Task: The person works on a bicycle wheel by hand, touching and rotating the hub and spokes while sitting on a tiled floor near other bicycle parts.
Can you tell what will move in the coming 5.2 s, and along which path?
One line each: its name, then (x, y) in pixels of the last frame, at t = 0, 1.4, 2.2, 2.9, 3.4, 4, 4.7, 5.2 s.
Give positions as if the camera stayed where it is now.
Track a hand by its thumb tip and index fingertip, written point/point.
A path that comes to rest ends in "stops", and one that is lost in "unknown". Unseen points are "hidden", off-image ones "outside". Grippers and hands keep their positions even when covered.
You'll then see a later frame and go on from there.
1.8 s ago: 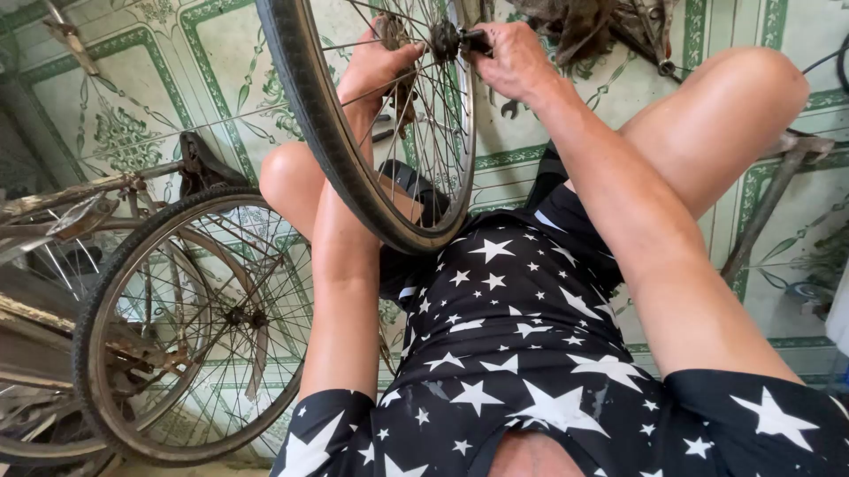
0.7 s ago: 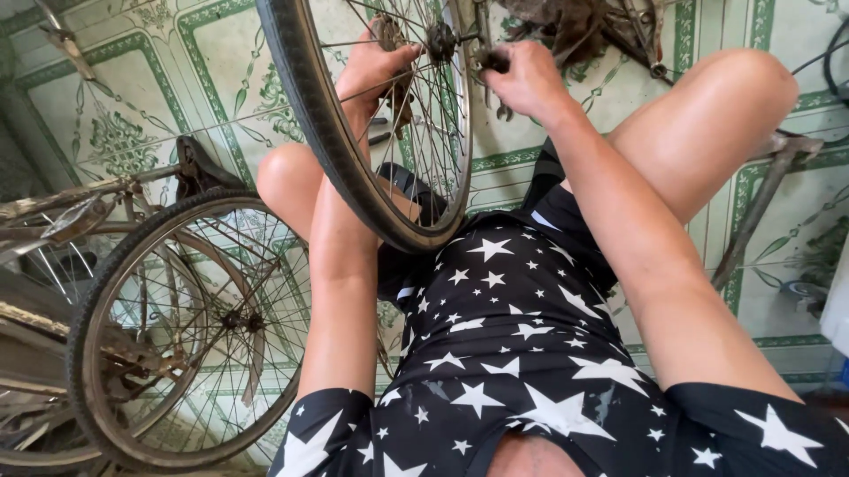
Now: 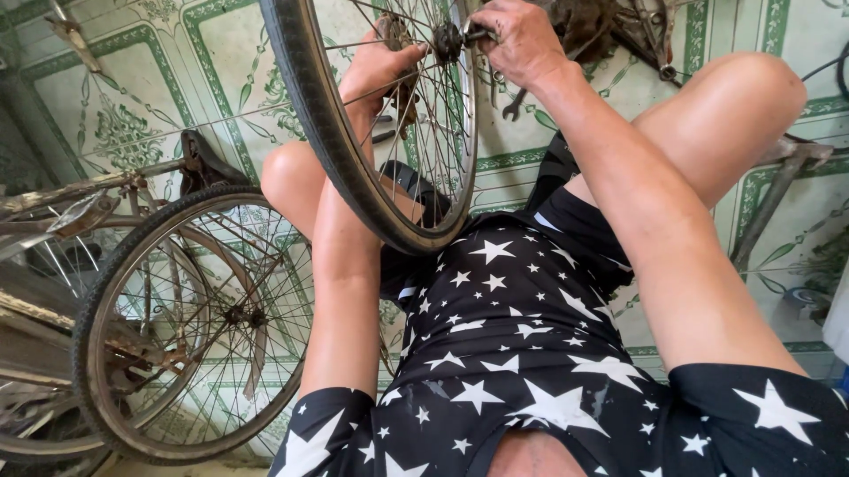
metal wrench with dark socket: (478, 33) (470, 70) (482, 38) (474, 38) (476, 47) (510, 52) (480, 45) (477, 43)
right hand: (486, 41)/(473, 21) (457, 60)/(461, 67) (482, 50)/(476, 33) (482, 48)/(467, 37) (465, 64)/(469, 56) (499, 44)/(500, 45) (491, 65)/(484, 42) (479, 61)/(472, 47)

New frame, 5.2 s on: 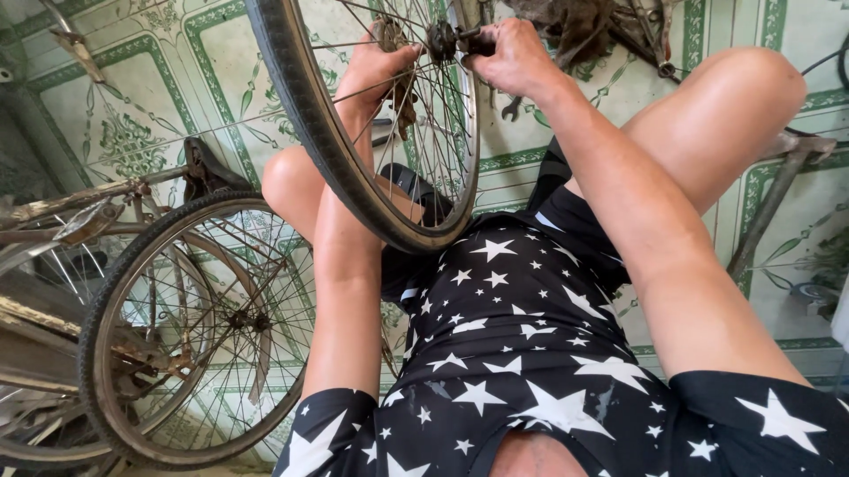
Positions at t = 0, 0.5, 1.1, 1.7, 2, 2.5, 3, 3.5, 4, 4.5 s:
metal wrench with dark socket: (475, 44) (468, 61) (507, 55) (484, 36) (475, 30) (470, 30) (469, 47) (472, 60) (514, 44) (488, 35)
right hand: (477, 61)/(470, 48) (454, 71)/(456, 67) (499, 36)/(498, 40) (492, 46)/(480, 34) (488, 37)/(470, 27) (478, 43)/(461, 28) (471, 61)/(476, 67) (466, 76)/(469, 63) (501, 47)/(499, 47) (487, 43)/(482, 26)

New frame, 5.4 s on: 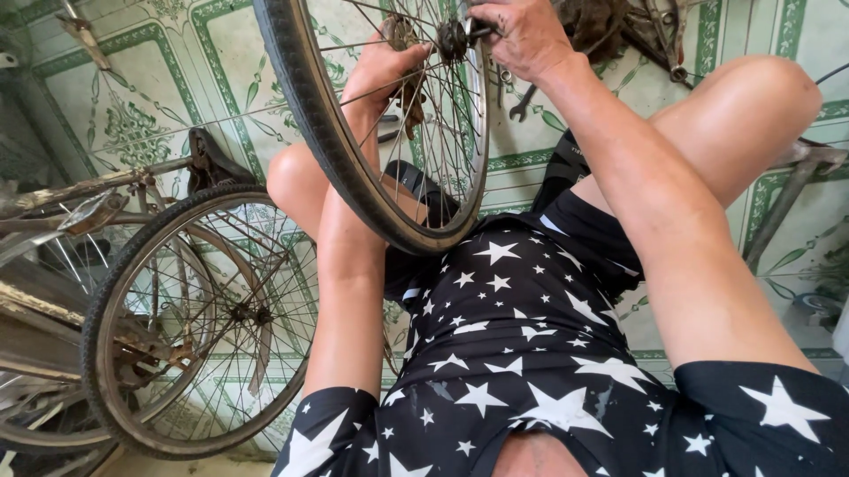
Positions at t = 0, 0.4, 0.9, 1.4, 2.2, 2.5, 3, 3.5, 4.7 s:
metal wrench with dark socket: (478, 28) (479, 28) (479, 60) (536, 28) (484, 41) (484, 40) (483, 58) (482, 58) (489, 42)
left hand: (426, 50)/(414, 33) (426, 48)/(411, 27) (424, 47)/(403, 14) (424, 49)/(409, 30) stops
right hand: (489, 32)/(472, 17) (487, 38)/(474, 18) (475, 77)/(477, 68) (522, 38)/(524, 31) (490, 55)/(480, 41) (486, 53)/(477, 36) (476, 73)/(477, 63) (470, 71)/(474, 73) (490, 55)/(478, 42)

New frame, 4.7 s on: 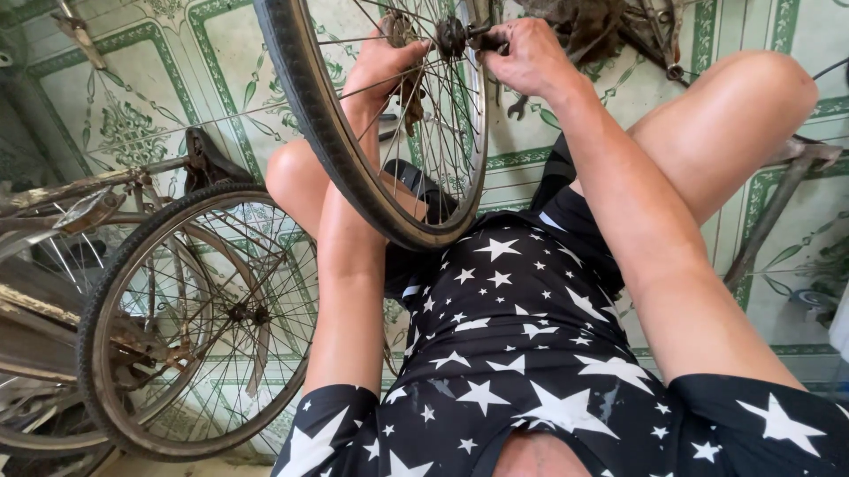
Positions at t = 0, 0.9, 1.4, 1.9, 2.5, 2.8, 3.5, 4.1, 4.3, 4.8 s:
metal wrench with dark socket: (488, 42) (484, 44) (477, 57) (492, 58) (486, 28) (478, 29) (476, 32) (476, 63) (485, 53) (500, 42)
right hand: (489, 55)/(477, 42) (481, 58)/(475, 47) (469, 69)/(474, 74) (485, 61)/(483, 68) (494, 37)/(485, 21) (489, 39)/(472, 20) (487, 43)/(469, 32) (468, 71)/(473, 78) (478, 60)/(482, 66) (496, 52)/(492, 36)

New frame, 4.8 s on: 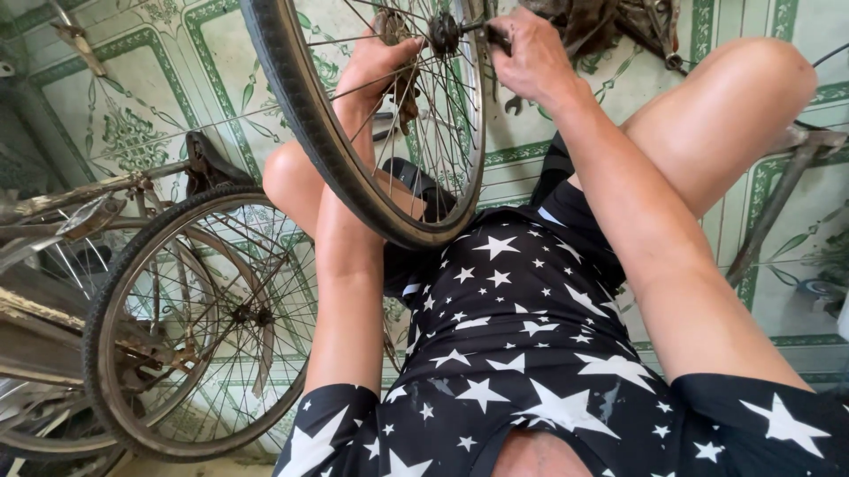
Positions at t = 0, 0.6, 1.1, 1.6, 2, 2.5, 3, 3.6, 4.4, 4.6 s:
metal wrench with dark socket: (496, 37) (473, 26) (473, 32) (479, 37) (496, 51) (476, 27) (474, 25) (470, 47) (502, 34) (488, 40)
right hand: (492, 48)/(488, 32) (482, 32)/(455, 7) (471, 46)/(473, 50) (474, 55)/(473, 43) (495, 63)/(492, 34) (488, 40)/(468, 32) (477, 37)/(459, 17) (463, 62)/(460, 48) (494, 48)/(495, 29) (486, 57)/(482, 35)

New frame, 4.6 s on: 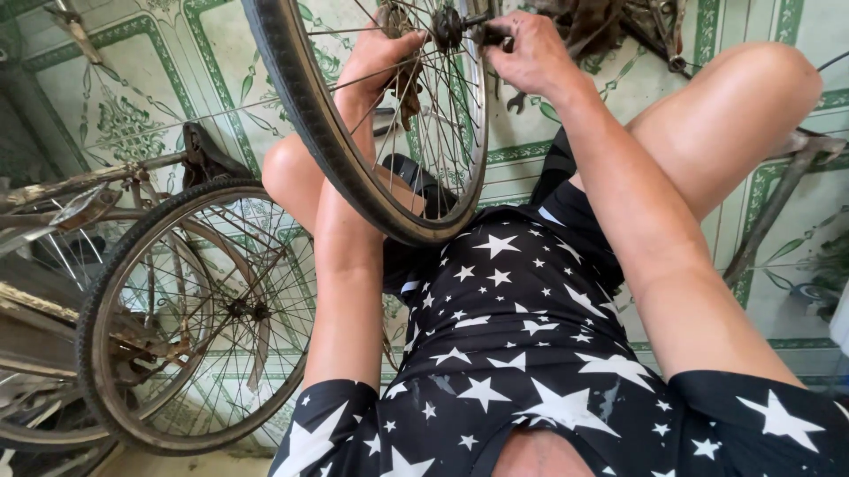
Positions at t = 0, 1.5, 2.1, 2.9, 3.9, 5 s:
metal wrench with dark socket: (494, 36) (483, 44) (490, 16) (480, 23) (509, 26) (480, 28)
left hand: (422, 38)/(409, 15) (421, 37)/(410, 23) (422, 37)/(409, 16) (422, 39)/(409, 12) (421, 38)/(406, 14) (421, 40)/(412, 35)
right hand: (492, 53)/(488, 30) (473, 50)/(474, 52) (496, 28)/(483, 6) (490, 40)/(474, 29) (505, 39)/(502, 27) (481, 45)/(485, 45)

